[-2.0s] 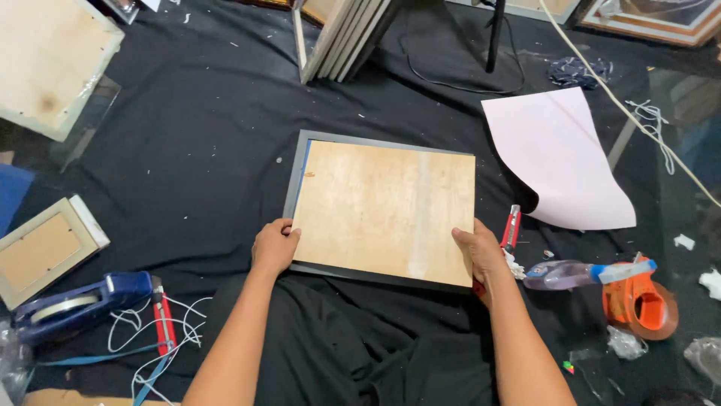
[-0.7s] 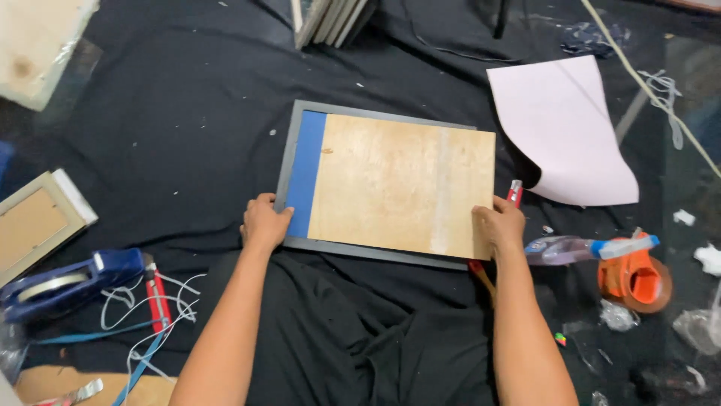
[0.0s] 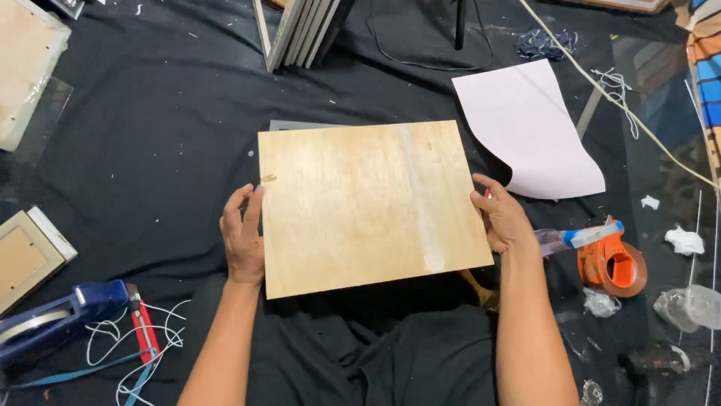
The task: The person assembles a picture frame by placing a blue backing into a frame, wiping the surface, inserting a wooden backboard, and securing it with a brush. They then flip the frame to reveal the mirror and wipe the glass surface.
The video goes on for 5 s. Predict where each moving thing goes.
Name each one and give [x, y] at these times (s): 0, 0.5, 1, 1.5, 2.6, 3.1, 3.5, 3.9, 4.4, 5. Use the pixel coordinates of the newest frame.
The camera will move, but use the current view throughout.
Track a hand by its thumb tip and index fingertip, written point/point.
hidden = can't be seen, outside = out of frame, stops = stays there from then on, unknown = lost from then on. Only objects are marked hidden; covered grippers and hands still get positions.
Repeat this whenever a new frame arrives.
wooden backboard: [372, 206] [350, 196] [362, 194] [366, 188] [377, 181] [379, 203] [381, 201] [384, 201] [383, 203] [356, 198]
left hand: [282, 219]/[257, 192] [257, 201]/[248, 219] [265, 189]/[267, 190] [271, 190]/[271, 189] [277, 198]/[269, 181] [290, 205]/[286, 196] [295, 212]/[288, 193] [271, 204]/[258, 193] [274, 207]/[250, 199] [280, 208]/[252, 197]
right hand: [474, 195]/[475, 182] [477, 199]/[465, 195] [463, 198]/[462, 199] [473, 193]/[469, 199] [469, 194]/[477, 178] [463, 204]/[470, 192] [461, 209]/[471, 193] [452, 210]/[464, 193] [444, 221]/[465, 199] [420, 220]/[439, 204]

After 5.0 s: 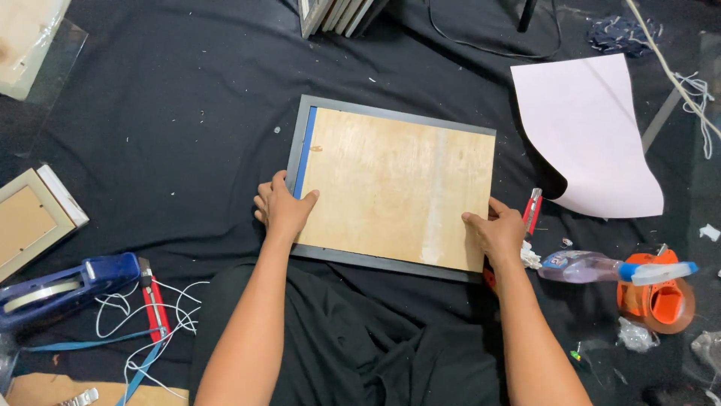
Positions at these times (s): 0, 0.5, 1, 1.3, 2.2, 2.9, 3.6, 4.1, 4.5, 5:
paintbrush with red-tipped handle: [491, 281] [491, 281] [491, 281] [508, 287] [565, 310] [577, 313] [526, 299] [516, 293] stops
left hand: [315, 192]/[284, 175] [326, 201]/[291, 178] [322, 200]/[289, 181] [316, 200]/[287, 191] [392, 258]/[386, 218] [397, 266]/[399, 220] [434, 295]/[443, 251] [436, 297]/[448, 252] [436, 300]/[450, 254] [438, 305]/[439, 249]
right hand: [465, 221]/[486, 204] [458, 227]/[484, 207] [450, 253]/[491, 206] [453, 247]/[490, 207] [520, 279]/[522, 269] [519, 257]/[509, 255] [467, 274]/[473, 270] [465, 276]/[469, 270] [466, 275]/[468, 269] [467, 264]/[471, 265]

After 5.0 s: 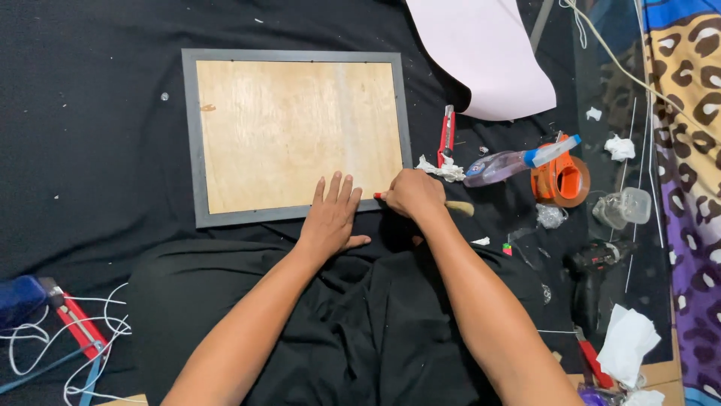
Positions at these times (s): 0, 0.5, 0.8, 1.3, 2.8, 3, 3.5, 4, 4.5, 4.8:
paintbrush with red-tipped handle: [425, 203] [391, 203] [381, 136] [350, 54] [299, 52] [281, 54] [276, 51] [275, 80] [131, 2] [75, 52]
left hand: [369, 242]/[358, 189] [331, 150]/[304, 108] [325, 144]/[305, 112] [322, 143]/[303, 110] [296, 133]/[259, 97] [298, 136]/[261, 98] [299, 134]/[262, 97] [301, 137]/[262, 99] [303, 130]/[257, 93] [300, 127]/[251, 92]
right hand: [386, 196]/[391, 197] [376, 174]/[375, 177] [365, 133]/[363, 124] [329, 69]/[324, 61] [286, 67]/[287, 68] [268, 70]/[265, 65] [266, 80]/[259, 67] [254, 88]/[249, 60] outside [137, 40]/[128, 20]

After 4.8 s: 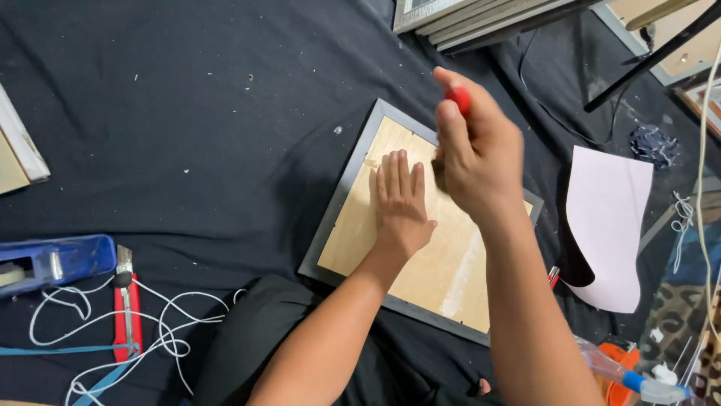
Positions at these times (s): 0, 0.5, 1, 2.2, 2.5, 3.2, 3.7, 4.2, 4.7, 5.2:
paintbrush with red-tipped handle: [449, 144] [441, 143] [429, 138] [484, 232] [504, 359] [410, 319] [408, 319] [415, 296] [396, 246] [389, 231]
left hand: [436, 219]/[416, 163] [445, 232]/[415, 169] [442, 232]/[415, 171] [434, 217]/[410, 158] [380, 204]/[351, 145] [341, 256]/[307, 225] [339, 253]/[305, 223] [338, 252]/[306, 223] [324, 248]/[301, 227] [301, 222]/[303, 225]
right hand: [438, 117]/[435, 88] [397, 153]/[386, 146] [384, 148]/[378, 150] [474, 199]/[479, 186] [491, 330]/[496, 310] [367, 299]/[372, 289] [368, 298]/[369, 289] [365, 279]/[373, 277] [344, 229]/[349, 227] [334, 224]/[351, 227]

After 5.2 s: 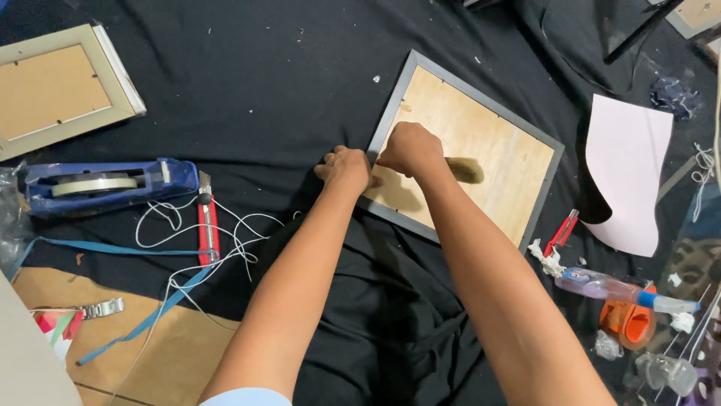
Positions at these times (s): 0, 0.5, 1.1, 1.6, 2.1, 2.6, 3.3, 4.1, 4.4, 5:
paintbrush with red-tipped handle: [434, 167] [432, 169] [432, 169] [445, 179] [524, 280] [506, 281] [503, 274] [570, 321] [545, 299] [537, 286]
left hand: [354, 160]/[356, 162] [355, 161]/[354, 162] [358, 166]/[350, 162] [376, 186]/[355, 170] [483, 229]/[471, 173] [482, 232]/[463, 179] [477, 231]/[461, 178] [506, 301]/[516, 253] [514, 262]/[519, 227] [526, 243]/[531, 212]
right hand: [383, 162]/[398, 165] [382, 162]/[399, 161] [387, 161]/[399, 161] [404, 169]/[409, 166] [488, 261]/[484, 254] [472, 264]/[468, 257] [473, 247]/[466, 255] [559, 279]/[545, 278] [544, 265]/[533, 260] [549, 250]/[537, 248]

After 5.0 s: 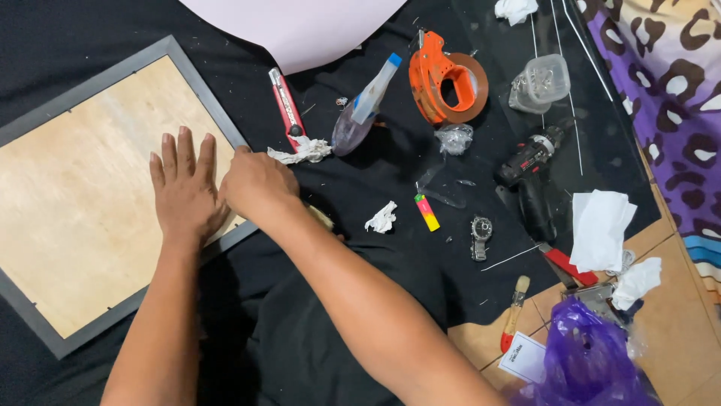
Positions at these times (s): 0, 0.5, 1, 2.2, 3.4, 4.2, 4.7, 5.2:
paintbrush with red-tipped handle: [284, 198] [312, 189] [302, 211] [301, 213] [204, 142] [256, 134] [248, 144] [243, 144]
left hand: [232, 175]/[209, 138] [233, 184]/[203, 146] [233, 184]/[205, 139] [224, 178]/[209, 139] [204, 173]/[173, 137] [202, 175]/[182, 134] stops
right hand: [234, 170]/[246, 167] [269, 177]/[262, 174] [267, 187]/[271, 184] [247, 186]/[256, 194] [149, 77]/[177, 104] [215, 104]/[227, 92] [214, 115]/[220, 104] [211, 112]/[219, 102]

